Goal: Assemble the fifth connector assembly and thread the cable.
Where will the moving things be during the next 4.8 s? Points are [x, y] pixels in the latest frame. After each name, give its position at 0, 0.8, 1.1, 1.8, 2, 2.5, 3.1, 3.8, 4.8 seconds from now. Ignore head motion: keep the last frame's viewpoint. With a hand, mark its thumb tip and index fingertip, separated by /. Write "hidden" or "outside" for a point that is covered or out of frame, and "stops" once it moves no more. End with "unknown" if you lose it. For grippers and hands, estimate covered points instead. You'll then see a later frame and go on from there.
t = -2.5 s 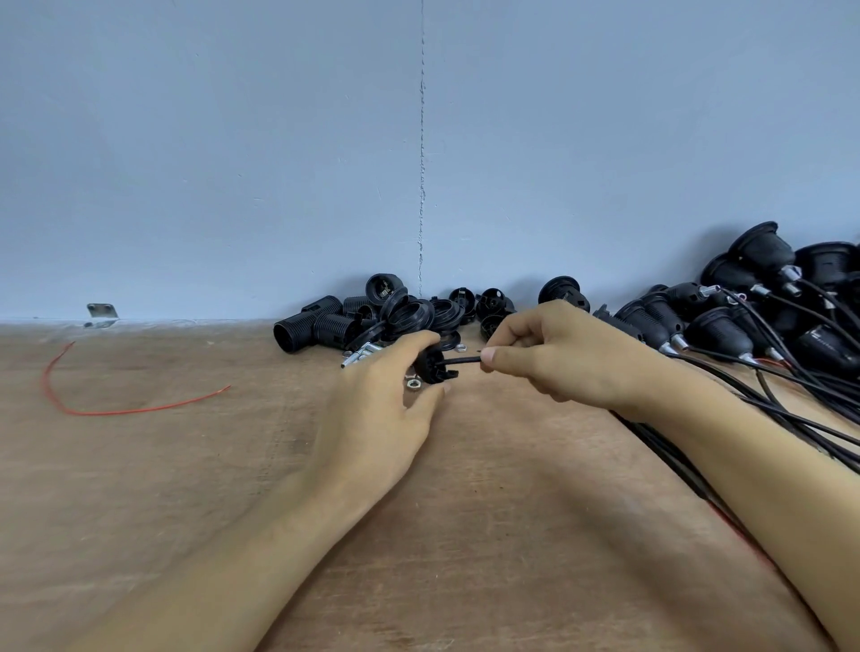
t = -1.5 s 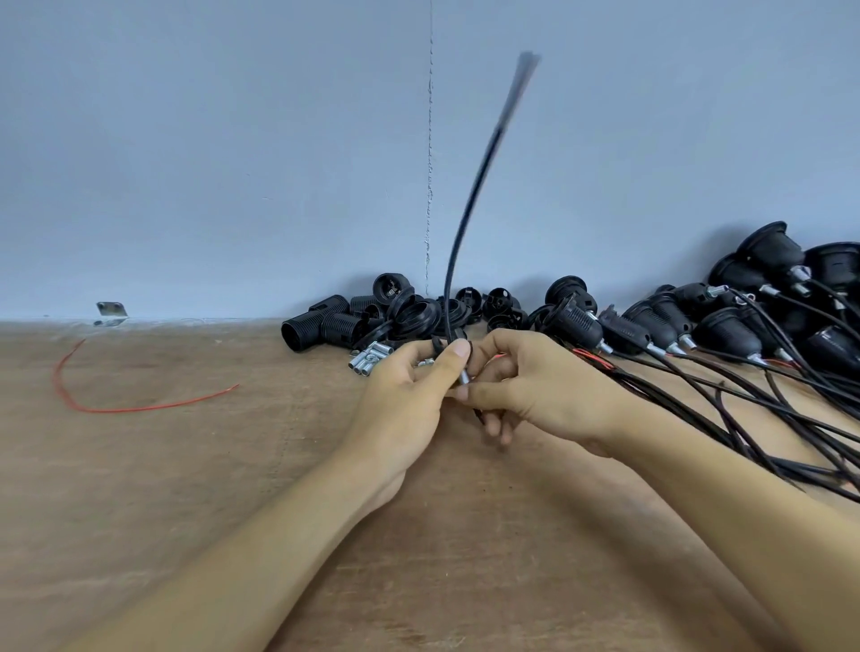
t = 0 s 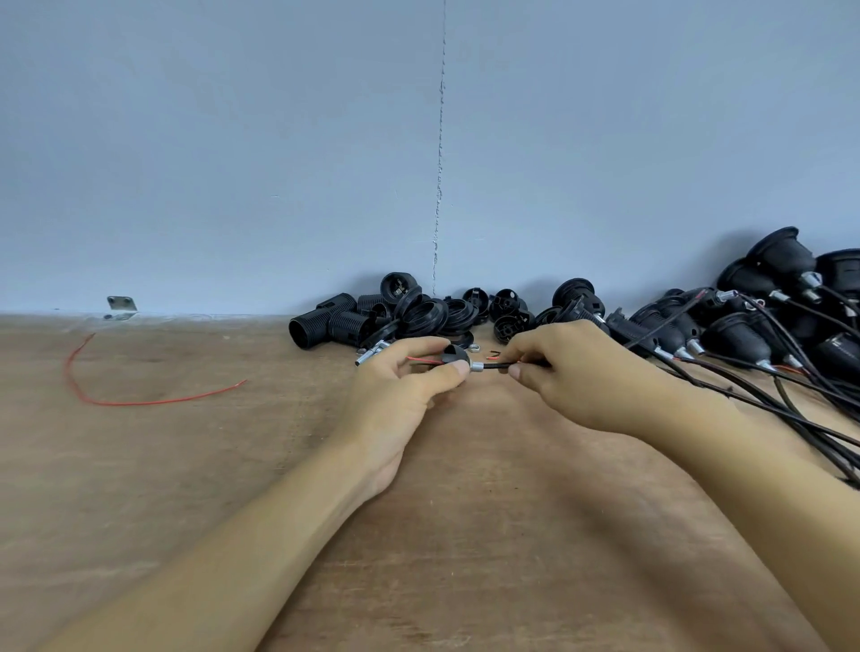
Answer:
black socket cap with metal stem: [456, 358] [485, 384] [489, 378] [489, 383] [489, 383] [488, 383] [522, 369] [516, 381] [524, 379]
black two-core cable: [685, 378] [643, 389] [629, 398] [629, 402] [630, 403] [629, 401] [659, 404] stops
black threaded socket body: [310, 328] [310, 328] [310, 328] [303, 324] [310, 329] [316, 342] [439, 377] [435, 385] [439, 386]
left hand: [467, 371]/[455, 343] [474, 404]/[462, 357] [378, 357]/[395, 328] [319, 346]/[327, 321] [320, 341]/[314, 311] [318, 348]/[329, 334] [426, 404]/[451, 353] [436, 421]/[463, 368] [436, 415]/[461, 369]
right hand: [510, 363]/[494, 368] [464, 381]/[445, 357] [469, 381]/[460, 358] [469, 385]/[459, 370] [469, 386]/[460, 371] [469, 386]/[455, 372] [490, 365]/[491, 371] [491, 360]/[496, 370] [478, 373]/[480, 388]

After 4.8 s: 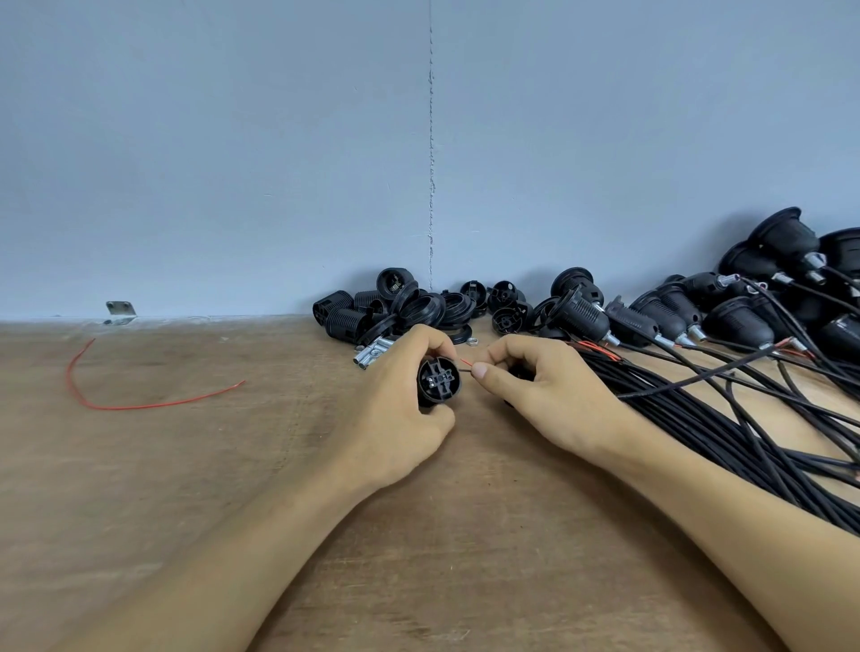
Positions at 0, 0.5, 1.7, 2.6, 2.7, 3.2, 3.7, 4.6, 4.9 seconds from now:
black socket cap with metal stem: [521, 371] [508, 401] [520, 401] [516, 389] stops
black two-core cable: [652, 391] [645, 394] [653, 401] [643, 408] [642, 410] [639, 412] stops
left hand: [434, 410]/[457, 363] [466, 378]/[471, 394] [464, 409]/[456, 365] [456, 406]/[464, 369] [456, 405]/[464, 369] [458, 407]/[467, 375] [464, 408]/[467, 365] [467, 405]/[465, 365] [472, 409]/[470, 371]
right hand: [475, 366]/[478, 381] [476, 368]/[478, 381] [468, 385]/[473, 388] [470, 386]/[471, 396] [468, 385]/[475, 397] [469, 384]/[479, 401] [466, 380]/[470, 390] [467, 379]/[473, 390] [468, 382]/[473, 399]

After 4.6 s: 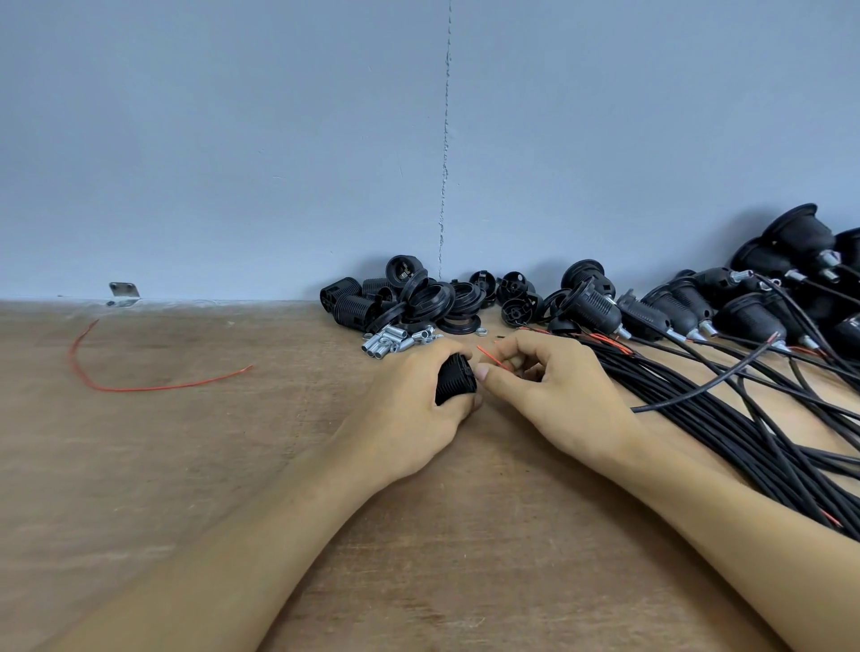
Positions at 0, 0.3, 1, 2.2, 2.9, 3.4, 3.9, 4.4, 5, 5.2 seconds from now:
black socket cap with metal stem: [529, 375] [527, 381] [529, 409] [529, 421] [525, 401] [531, 395] [525, 403] [537, 391] stops
black two-core cable: [650, 406] [649, 408] [660, 406] [686, 417] [668, 420] [665, 424] [666, 431] stops
left hand: [478, 394]/[477, 355] [482, 399]/[482, 360] [477, 394]/[474, 345] [465, 399]/[472, 367] [465, 397]/[480, 358] [470, 403]/[486, 361] [475, 409]/[502, 351] [476, 394]/[467, 358] [492, 400]/[482, 368] [495, 399]/[489, 364]
right hand: [478, 368]/[486, 379] [480, 372]/[485, 389] [481, 364]/[481, 372] [468, 391]/[485, 401] [483, 385]/[479, 384] [476, 380]/[480, 383] [480, 386]/[482, 394] [483, 378]/[479, 381] [484, 365]/[483, 370] [484, 361]/[483, 364]

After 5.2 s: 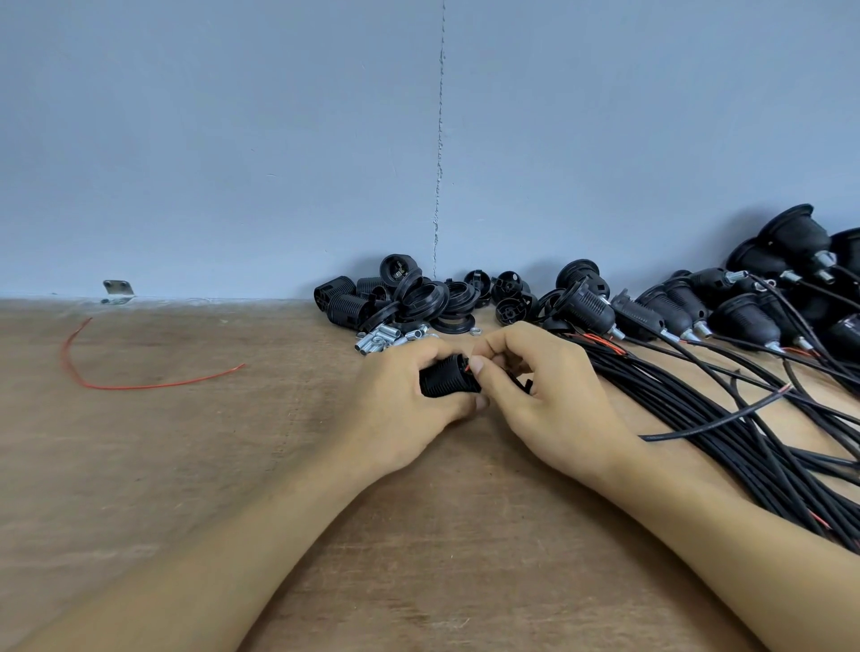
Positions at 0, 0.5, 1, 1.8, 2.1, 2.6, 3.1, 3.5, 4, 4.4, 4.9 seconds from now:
black socket cap with metal stem: [525, 386] [517, 387] [515, 384] [511, 379] [495, 371] [498, 355] [498, 362] [499, 360] [499, 360] [491, 364] [467, 372]
black two-core cable: [656, 437] [648, 440] [656, 439] [649, 435] [643, 440] [705, 431] [714, 431] [704, 435] [698, 439] [691, 438] [715, 448]
black threaded socket body: [447, 376] [450, 377] [450, 375] [440, 349] [451, 347] [454, 354] [459, 361] [460, 358] [462, 354] [461, 359] [447, 366]
left hand: [486, 399]/[481, 364] [482, 395]/[489, 364] [487, 394]/[487, 356] [458, 331]/[467, 318] [467, 345]/[457, 320] [464, 371]/[469, 342] [469, 368]/[477, 358] [469, 351]/[481, 365] [473, 343]/[485, 357] [476, 322]/[474, 358] [434, 316]/[427, 365]
right hand: [475, 361]/[473, 364] [474, 362]/[473, 369] [474, 361]/[471, 368] [496, 384]/[471, 342] [489, 389]/[486, 361] [482, 384]/[486, 333] [478, 393]/[478, 340] [472, 381]/[480, 343] [474, 377]/[484, 336] [469, 361]/[473, 366] [466, 362]/[445, 377]

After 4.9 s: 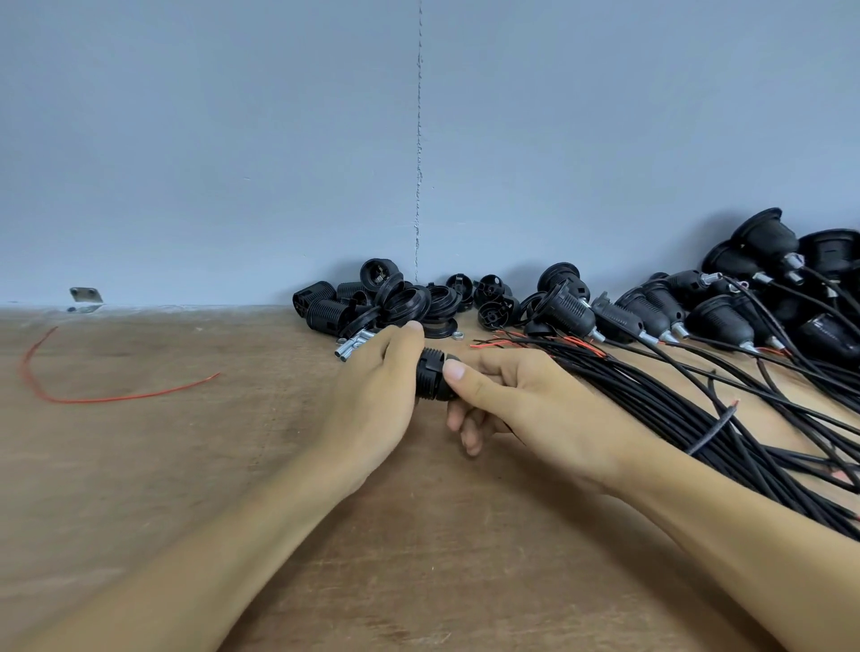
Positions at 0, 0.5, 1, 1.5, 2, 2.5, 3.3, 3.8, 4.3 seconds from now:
black socket cap with metal stem: [447, 378] [454, 387] [488, 365] [467, 366] [464, 368] [467, 364] [482, 358] [485, 358] [484, 371]
black two-core cable: [693, 449] [694, 455] [700, 448] [687, 417] [688, 415] [542, 392] [680, 424] [676, 431] [671, 437]
black threaded socket body: [427, 372] [432, 379] [459, 362] [438, 365] [438, 366] [436, 361] [453, 354] stops
black plastic shade ring: [406, 304] [406, 304] [406, 304] [406, 304] [403, 303] [408, 293] [413, 337] [423, 353] [428, 350]
left hand: [413, 322]/[407, 371] [424, 316]/[407, 371] [434, 374]/[431, 360] [435, 376]/[425, 376] [431, 384]/[423, 385] [405, 337]/[411, 350] [440, 353]/[413, 357] [424, 334]/[439, 317] [431, 350]/[439, 320]
right hand: [447, 367]/[426, 383] [439, 377]/[415, 377] [473, 383]/[458, 342] [447, 357]/[434, 347] [413, 313]/[406, 283] [415, 307]/[412, 297] [478, 371]/[462, 332] [482, 363]/[467, 330] [467, 384]/[459, 339]

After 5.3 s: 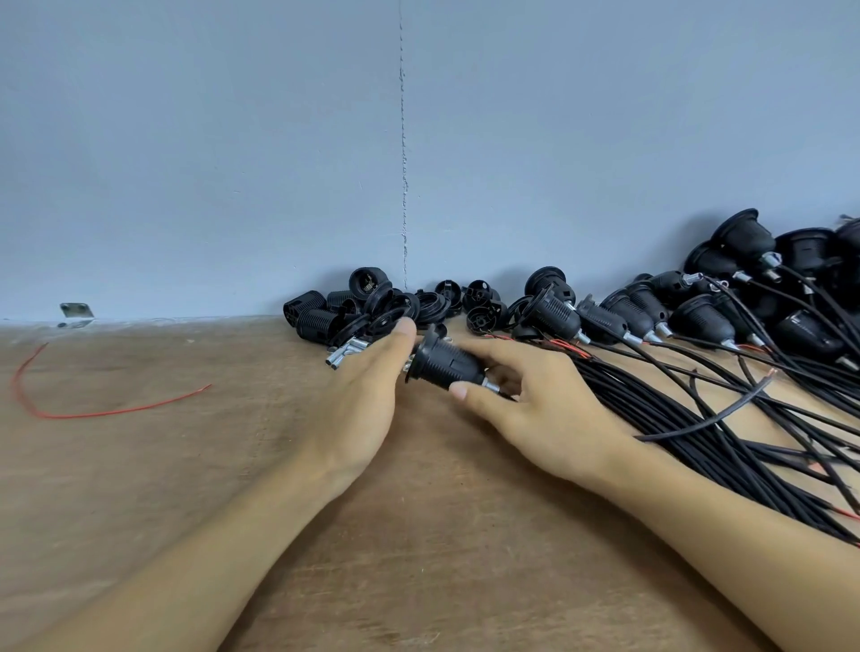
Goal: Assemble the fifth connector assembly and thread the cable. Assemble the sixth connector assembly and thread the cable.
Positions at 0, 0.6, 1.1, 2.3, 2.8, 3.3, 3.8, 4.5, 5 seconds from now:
black socket cap with metal stem: [473, 372] [472, 371] [465, 381] [508, 326] [602, 284] [591, 298] stops
black two-core cable: [654, 437] [657, 436] [649, 442] [685, 427] [711, 383] [656, 391] stops
black threaded socket body: [439, 362] [440, 364] [433, 373] [483, 316] [588, 274] [585, 290] stops
black plastic shade ring: [421, 354] [422, 359] [417, 370] [466, 311] [583, 270] [581, 284] stops
left hand: [425, 327]/[442, 346] [386, 302]/[449, 333] [375, 286]/[451, 327] [407, 327]/[438, 407] [422, 333]/[453, 408] [458, 378]/[440, 419] [426, 398]/[444, 395] [351, 374]/[354, 348] [337, 369]/[337, 341]
right hand: [455, 383]/[446, 347] [456, 384]/[448, 343] [449, 392]/[436, 353] [491, 341]/[499, 296] [583, 308]/[587, 290] [491, 356]/[479, 336] [461, 369]/[452, 363] [404, 375]/[396, 370] [390, 390]/[378, 380]

